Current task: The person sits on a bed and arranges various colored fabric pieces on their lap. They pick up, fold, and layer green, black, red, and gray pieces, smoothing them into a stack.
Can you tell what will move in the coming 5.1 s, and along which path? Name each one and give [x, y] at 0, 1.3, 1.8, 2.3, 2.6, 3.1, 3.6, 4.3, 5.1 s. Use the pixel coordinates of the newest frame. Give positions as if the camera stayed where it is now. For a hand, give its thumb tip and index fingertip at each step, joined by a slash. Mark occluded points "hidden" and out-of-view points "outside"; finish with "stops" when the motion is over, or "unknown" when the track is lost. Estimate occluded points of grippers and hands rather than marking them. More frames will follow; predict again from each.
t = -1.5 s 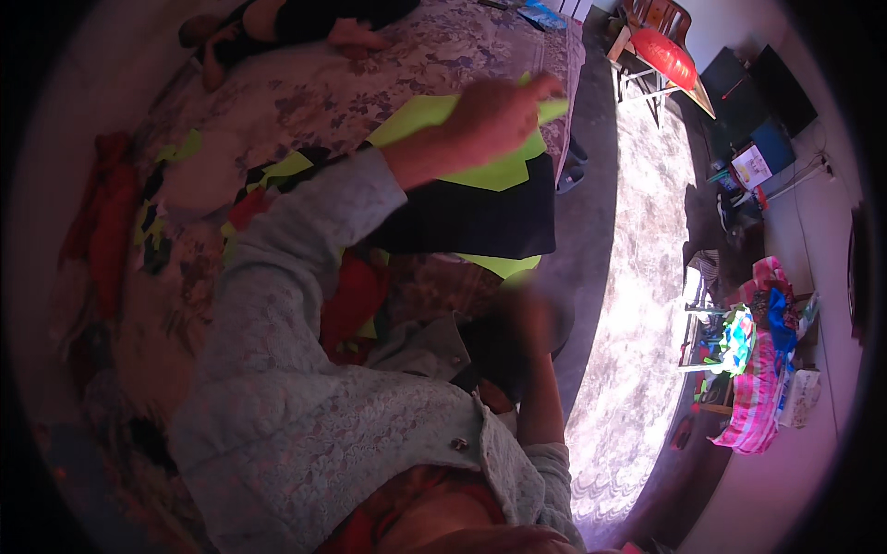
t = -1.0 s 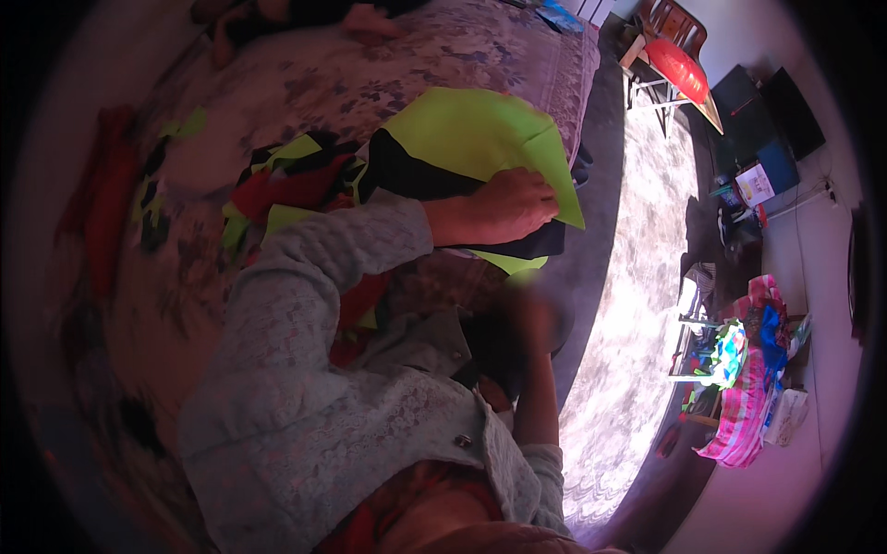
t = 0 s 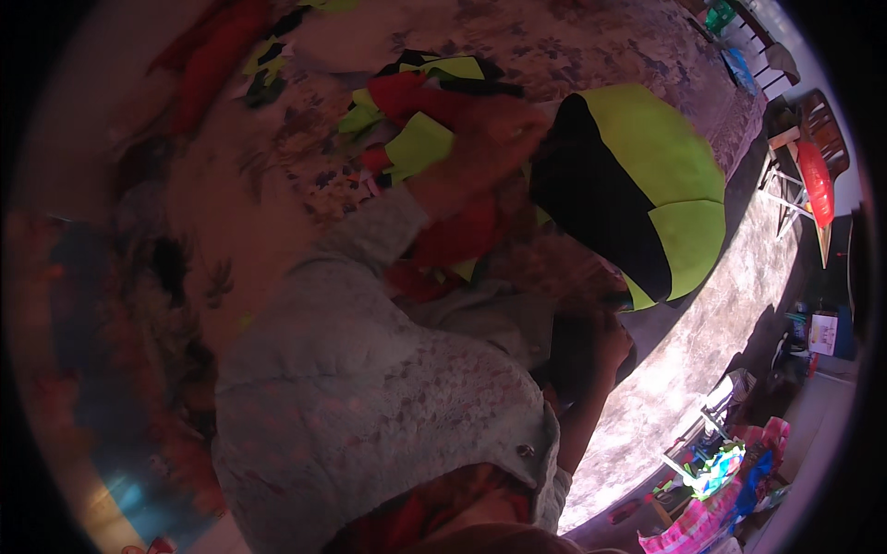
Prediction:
rounded lime green fabric piece: [419, 145] [521, 33] [667, 200] [636, 217] [638, 218] [639, 222] stops
red fabric piece: [413, 97] [413, 97] [413, 97] [413, 97] [413, 97] [413, 97] [413, 97] [413, 97] [452, 94]
left hand: [540, 135]/[541, 120] outside [679, 127]/[690, 141] [625, 193]/[643, 163] [629, 194]/[658, 167] [627, 194]/[647, 154] [635, 283]/[666, 251] [491, 122]/[488, 103] [427, 86]/[428, 76]

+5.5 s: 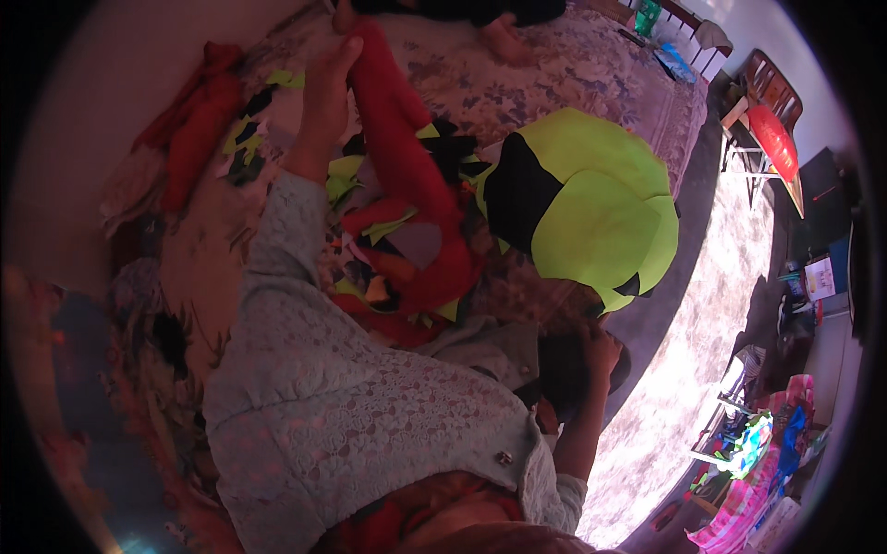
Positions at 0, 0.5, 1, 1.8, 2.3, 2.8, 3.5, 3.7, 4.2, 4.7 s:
red fabric piece: [392, 118] [525, 45] [611, 97] [615, 138] [623, 136] [588, 204] [554, 207] stops
left hand: [354, 43]/[370, 39] outside outside [600, 20]/[594, 9] [581, 57]/[558, 50] [508, 187]/[513, 183] [476, 233]/[482, 209] [462, 250]/[467, 219] [400, 236]/[389, 210] [404, 236]/[393, 212]
right hand: [583, 328]/[589, 323] [590, 327]/[593, 321] [629, 253]/[672, 200] [592, 222]/[606, 211] [697, 175]/[713, 154] [660, 277]/[659, 265] [645, 289]/[665, 262] [624, 221]/[645, 176] [558, 226]/[574, 178] [561, 225]/[578, 174]

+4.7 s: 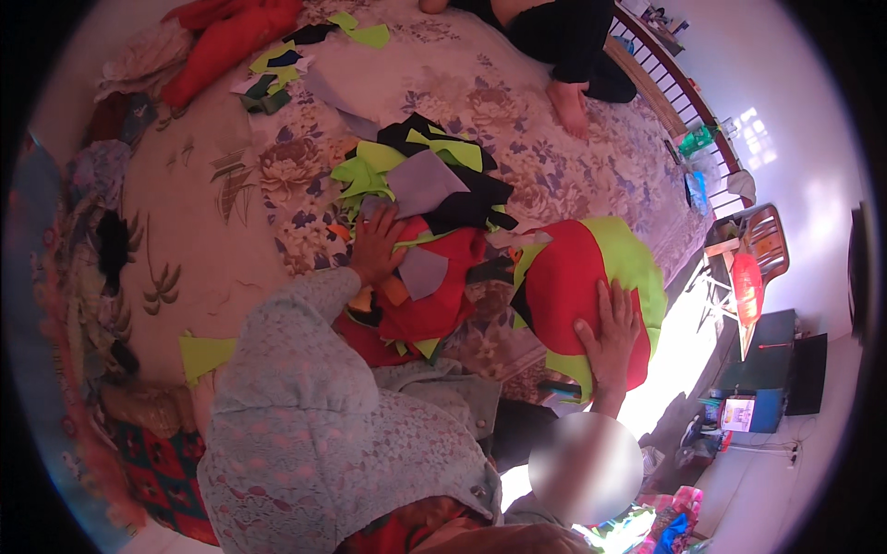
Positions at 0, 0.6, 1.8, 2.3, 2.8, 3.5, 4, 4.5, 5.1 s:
rounded gray fabric piece: [424, 181] [424, 181] [424, 181] [420, 175] [472, 124] [653, 317] [645, 313] stops
left hand: [403, 249]/[403, 220] [407, 249]/[406, 221] [402, 251]/[399, 222] [403, 170]/[387, 161] [465, 101]/[453, 93] [612, 289]/[627, 286] [614, 270]/[624, 262] [596, 227]/[600, 225] [595, 244]/[595, 230]
right hand: [573, 321]/[603, 282] [575, 320]/[604, 283] [553, 260]/[568, 226] [550, 259]/[565, 228] [548, 256]/[563, 226] [552, 255]/[580, 224] [550, 262]/[567, 234] [554, 262]/[576, 230] [629, 301]/[655, 283]

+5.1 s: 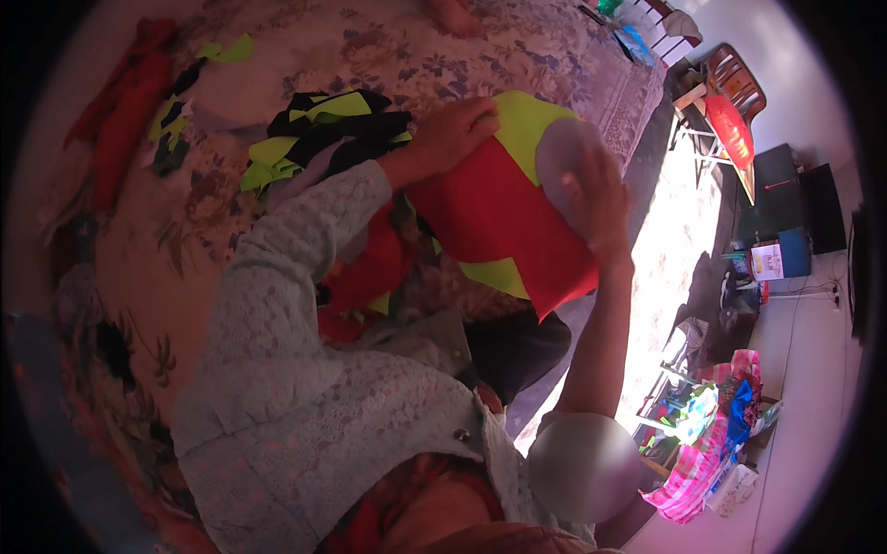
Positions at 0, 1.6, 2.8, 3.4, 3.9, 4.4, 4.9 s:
angular gray fabric piece: [298, 183] [298, 183] [332, 155] [318, 112] [512, 170] stops
left hand: [495, 128]/[491, 114] [530, 166]/[541, 142] [331, 167]/[316, 164] [315, 81]/[323, 87] [491, 115]/[483, 111] [498, 177]/[504, 151] [504, 167]/[502, 147]

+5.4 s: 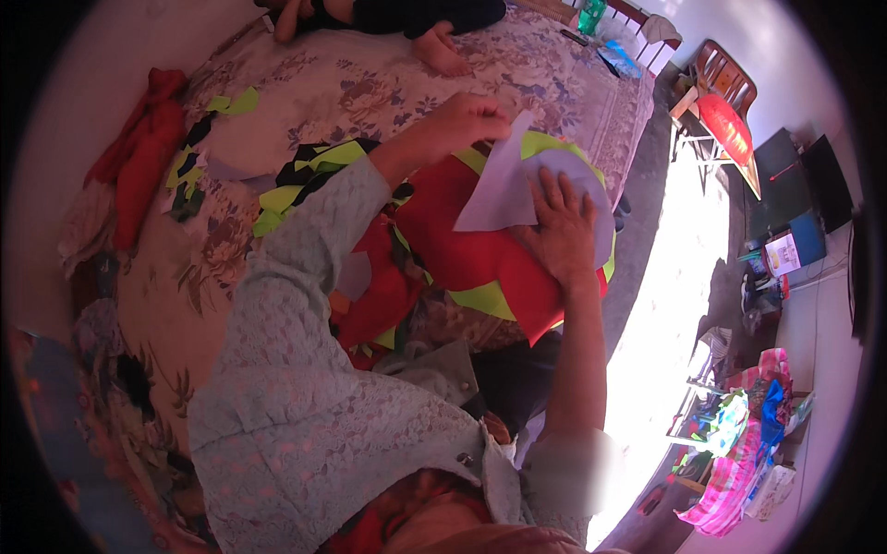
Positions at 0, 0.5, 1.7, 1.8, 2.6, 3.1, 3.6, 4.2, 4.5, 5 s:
angular gray fabric piece: [499, 183] [497, 150] [500, 157] stops
wide black fabric piece: [339, 192] [339, 192] [339, 192] [339, 192] [339, 192] [339, 192] [353, 190] [353, 168] [343, 132] [464, 133]
left hand: [506, 134]/[505, 136] [476, 101]/[481, 106] [340, 140]/[338, 128] [303, 156]/[300, 149] [316, 196]/[309, 200] [330, 202]/[310, 188] [347, 189]/[339, 196] [338, 162]/[328, 153] [331, 92]/[325, 82] [442, 118]/[429, 95]
right hand: [513, 224]/[531, 181] [511, 220]/[528, 184] [530, 223]/[536, 190] stops

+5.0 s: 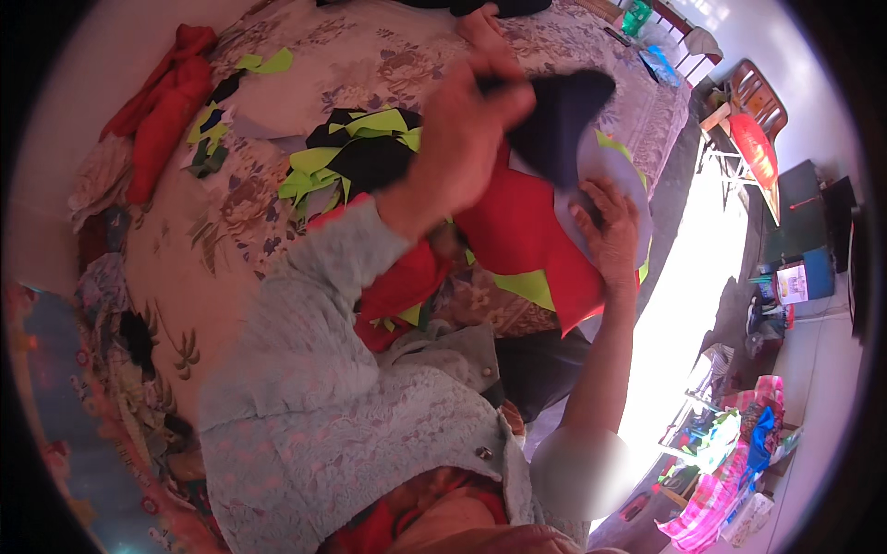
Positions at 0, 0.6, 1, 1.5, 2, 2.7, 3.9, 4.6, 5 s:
wide black fabric piece: [557, 118] [537, 174] [542, 195] [555, 213] [545, 192] stops
long black fabric piece: [371, 162] [371, 162] [371, 162] [371, 162] [371, 162] [371, 162] [480, 74] [708, 136] [617, 166]
left hand: [521, 98]/[509, 73] [562, 232]/[556, 207] [570, 274]/[566, 242] [565, 327]/[577, 306] [526, 346]/[531, 343] [379, 202]/[386, 185] outside [658, 29]/[654, 21] [566, 76]/[563, 72]
right hand: [577, 211]/[585, 185] [609, 215]/[609, 183] [608, 257]/[629, 219] [625, 293]/[638, 264] [537, 243]/[553, 201] [536, 241]/[553, 200] stops

